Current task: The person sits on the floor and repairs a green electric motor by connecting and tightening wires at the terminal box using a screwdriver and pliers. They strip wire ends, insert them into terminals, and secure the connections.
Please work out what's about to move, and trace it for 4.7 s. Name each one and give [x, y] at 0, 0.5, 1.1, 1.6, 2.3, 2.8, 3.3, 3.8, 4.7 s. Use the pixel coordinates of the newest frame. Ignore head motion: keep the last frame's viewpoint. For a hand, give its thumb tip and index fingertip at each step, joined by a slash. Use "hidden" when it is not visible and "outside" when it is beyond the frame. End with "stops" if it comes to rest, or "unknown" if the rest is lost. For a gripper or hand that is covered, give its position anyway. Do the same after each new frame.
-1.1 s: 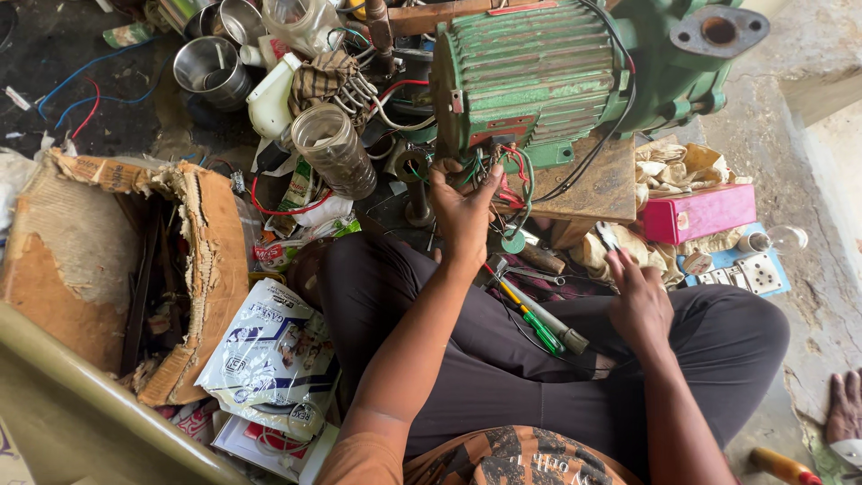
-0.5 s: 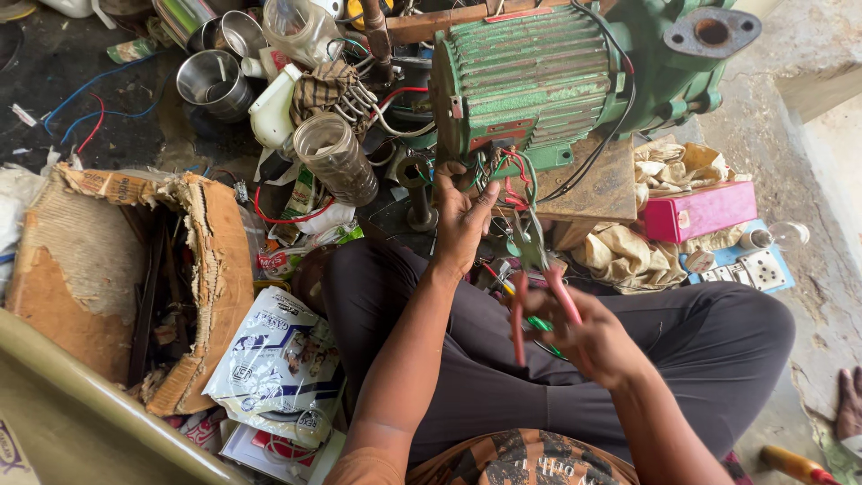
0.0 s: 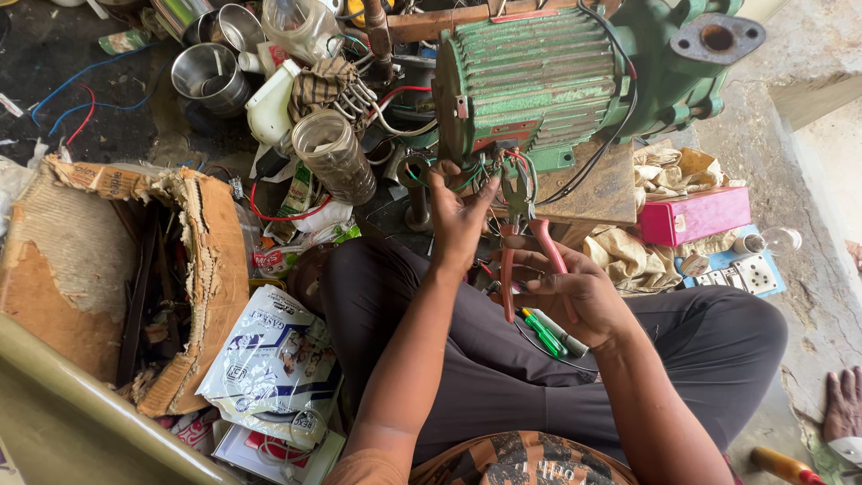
red-handled pliers: [523, 233] [522, 233] [521, 229] [521, 235] [523, 236] [524, 237] [529, 227] [525, 228] [517, 264]
left hand: [494, 183]/[463, 169] [492, 185]/[466, 172] [491, 181]/[467, 170] [492, 183]/[469, 168] [495, 187]/[474, 161] [499, 187]/[474, 159] [495, 183]/[477, 157] [489, 182]/[471, 164] [497, 180]/[475, 156]
right hand: [533, 286]/[511, 238] [527, 276]/[506, 231] [515, 281]/[507, 246] [525, 280]/[509, 242] [533, 284]/[507, 230] [529, 283]/[506, 236] [524, 287]/[513, 237] [519, 284]/[513, 259] [523, 316]/[509, 272]

